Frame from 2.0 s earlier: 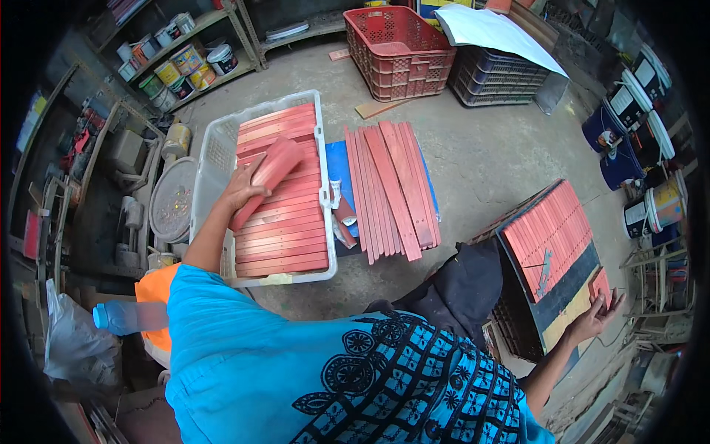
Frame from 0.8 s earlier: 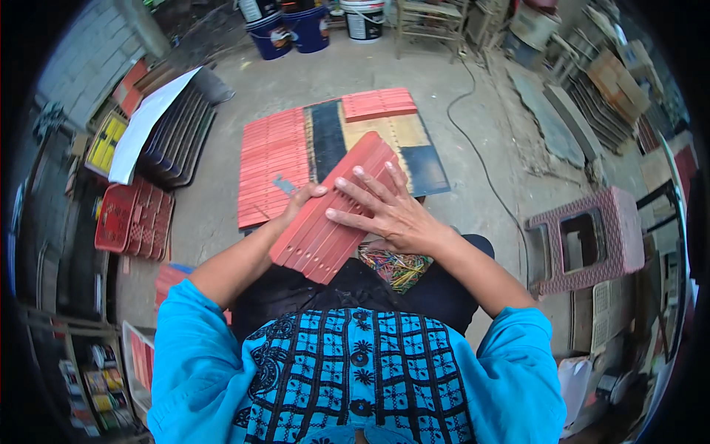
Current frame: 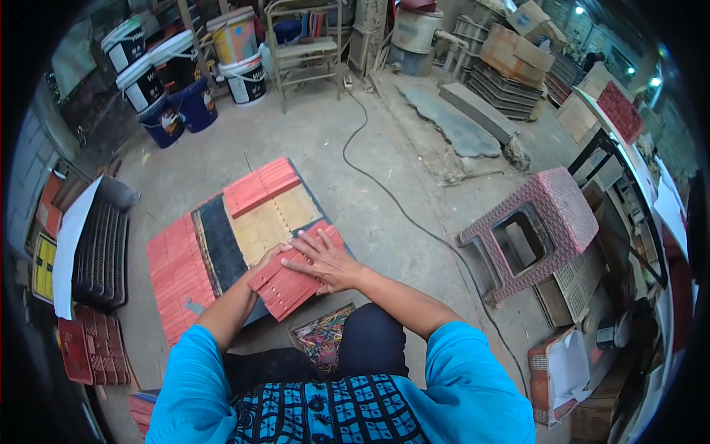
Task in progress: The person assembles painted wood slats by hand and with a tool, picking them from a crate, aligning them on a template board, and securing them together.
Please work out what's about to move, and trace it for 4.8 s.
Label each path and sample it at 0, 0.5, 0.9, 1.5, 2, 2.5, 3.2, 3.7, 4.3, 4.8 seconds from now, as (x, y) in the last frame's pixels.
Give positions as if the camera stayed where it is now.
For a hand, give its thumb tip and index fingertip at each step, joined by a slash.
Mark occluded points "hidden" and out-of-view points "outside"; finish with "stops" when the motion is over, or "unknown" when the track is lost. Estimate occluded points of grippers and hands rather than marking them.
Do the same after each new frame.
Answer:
bundle of red wooden slats: (296, 270) (283, 266) (276, 264) (282, 259) (273, 225) stops
left hand: (285, 248)/(305, 246) (241, 235)/(260, 238) (247, 274)/(230, 255) (265, 294)/(238, 262) (257, 255)/(232, 231) (243, 237)/(223, 225) (234, 227)/(226, 222) (238, 229)/(228, 221) (230, 226)/(224, 221) (229, 227)/(224, 220)
right hand: (321, 289)/(282, 263) (302, 286)/(269, 256) (303, 283)/(281, 245) (316, 270)/(304, 224) (307, 233)/(300, 192) (297, 199)/(306, 182) (296, 180)/(298, 181) stops

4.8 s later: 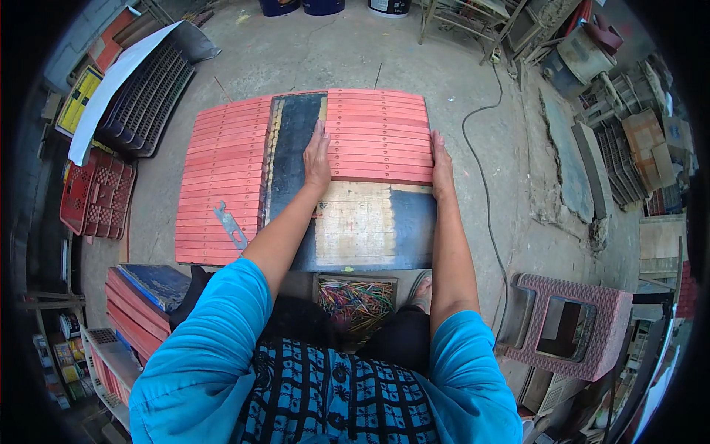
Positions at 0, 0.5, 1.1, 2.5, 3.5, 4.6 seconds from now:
bundle of red and pale wooden slats: hidden hidden (89, 419) (102, 348) (58, 361) (382, 352)
left hand: (325, 135)/(320, 122) (328, 120)/(310, 92) (70, 333)/(41, 309) (118, 367)/(95, 343) unknown
right hand: (440, 135)/(432, 132) (461, 148)/(455, 139) (493, 187)/(507, 160) (132, 263)/(133, 205) (111, 335)/(81, 319) (496, 286)/(510, 258)

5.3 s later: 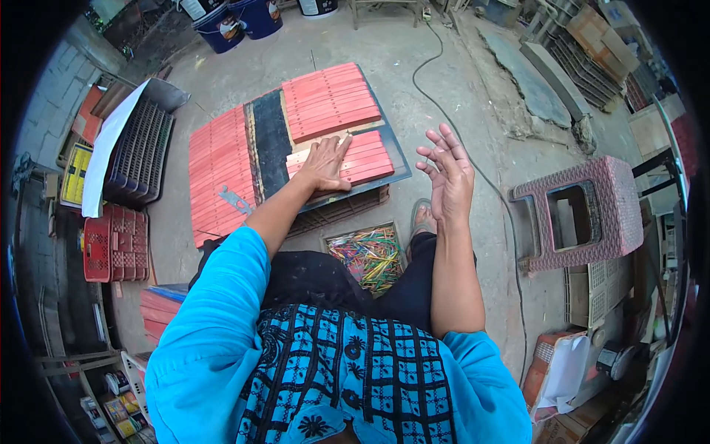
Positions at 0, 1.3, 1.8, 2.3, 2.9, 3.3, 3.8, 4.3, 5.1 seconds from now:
bundle of red and pale wooden slats: (342, 161) (331, 167) (329, 168) (323, 161) stops
single red wooden slat: hidden (331, 157) (327, 153) (329, 128) (336, 129) (330, 127) stops
pair of red wooden slats: hidden (344, 181) (344, 181) (344, 181) (344, 181) (344, 181) (346, 180) (332, 131) (339, 136)
left hand: (345, 186)/(348, 136) (285, 167)/(296, 169) (283, 167)/(295, 168) (283, 138)/(294, 141) (290, 139)/(300, 142) (287, 184)/(293, 187) (297, 190)/(307, 192) (281, 146)/(290, 143) (301, 151)/(300, 149)
right hand: (438, 149)/(442, 128) (390, 143)/(391, 142) (389, 136)/(395, 134) (388, 110)/(391, 110) (392, 125)/(395, 119) (408, 161)/(407, 156) (400, 170)/(399, 162) (390, 130)/(392, 121) (385, 130)/(390, 124)

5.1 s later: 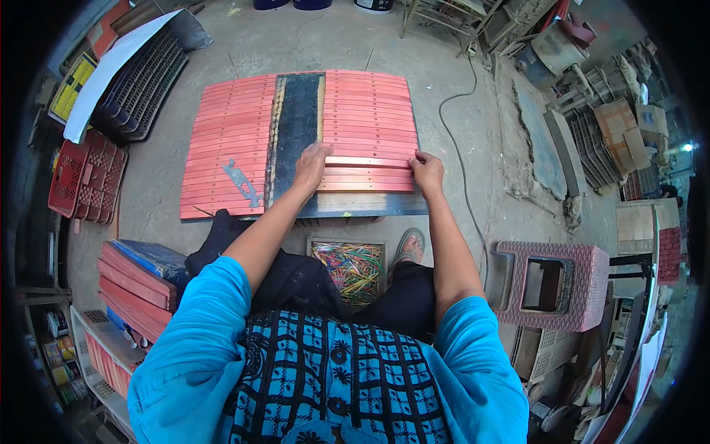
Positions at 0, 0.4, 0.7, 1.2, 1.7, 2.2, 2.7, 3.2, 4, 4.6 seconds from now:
bundle of red and pale wooden slats: (367, 175) (368, 176) (368, 177) (366, 195) (365, 189) (364, 176) (368, 170) stops
left hand: (327, 151)/(323, 147) (331, 197)/(325, 156) (326, 194)/(325, 158) (335, 199)/(337, 186) (326, 174)/(337, 191) (327, 194)/(315, 157) (322, 139)/(307, 121) (322, 132)/(318, 122) (315, 157)/(307, 142) (310, 146)/(309, 132)
right hand: (413, 158)/(418, 154) (413, 177)/(414, 166) (415, 178)/(417, 164) (375, 212)/(366, 185) (366, 202)/(348, 168) (369, 195)/(372, 164) (419, 147)/(427, 136) (428, 131)/(414, 128) unknown

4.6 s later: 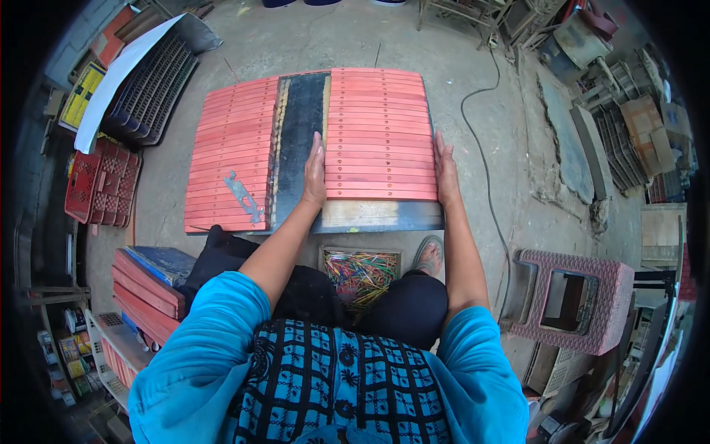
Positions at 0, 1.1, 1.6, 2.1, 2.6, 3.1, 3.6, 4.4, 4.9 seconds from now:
left hand: (316, 153)/(317, 137) (321, 149)/(314, 128) (322, 71)/(325, 70) (328, 71)/(335, 71) unknown
right hand: (450, 145)/(436, 135) (441, 145)/(442, 134) (432, 72)/(425, 78) (430, 71)/(417, 79) (445, 101)/(429, 99) (465, 124)/(461, 116) (499, 181)/(507, 157) (140, 245)/(131, 212) (126, 336)/(118, 324)

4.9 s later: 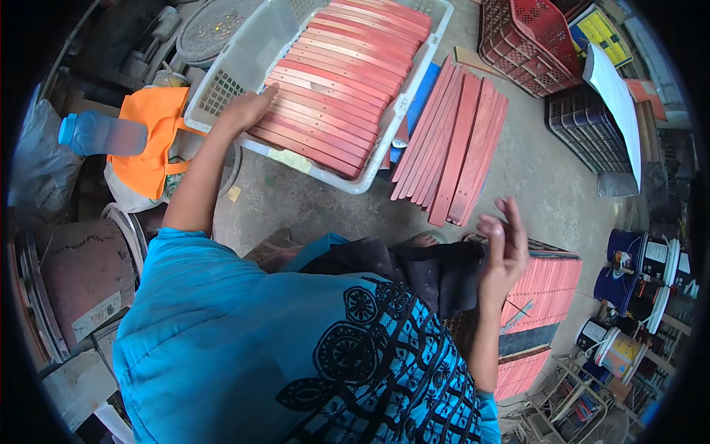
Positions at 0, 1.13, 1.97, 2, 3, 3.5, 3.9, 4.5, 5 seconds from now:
small bundle of red wooden slats: (311, 133) (296, 82) (564, 341) (564, 352) (475, 387) stops
left hand: (276, 87)/(258, 112) (246, 47)/(243, 60) (593, 277)/(602, 277) (586, 291)/(597, 285) (464, 358)/(494, 354) (468, 358)/(491, 351) (469, 357)/(490, 349) (466, 359)/(486, 349) (457, 361)/(478, 347)
right hand: (500, 223)/(510, 200) (323, 146)/(332, 91) (539, 345)/(546, 287) (531, 353)/(549, 302) (454, 386)/(481, 387) (450, 390)/(465, 403) (450, 392)/(461, 400) (448, 398)/(452, 404) (449, 402)/(446, 401)

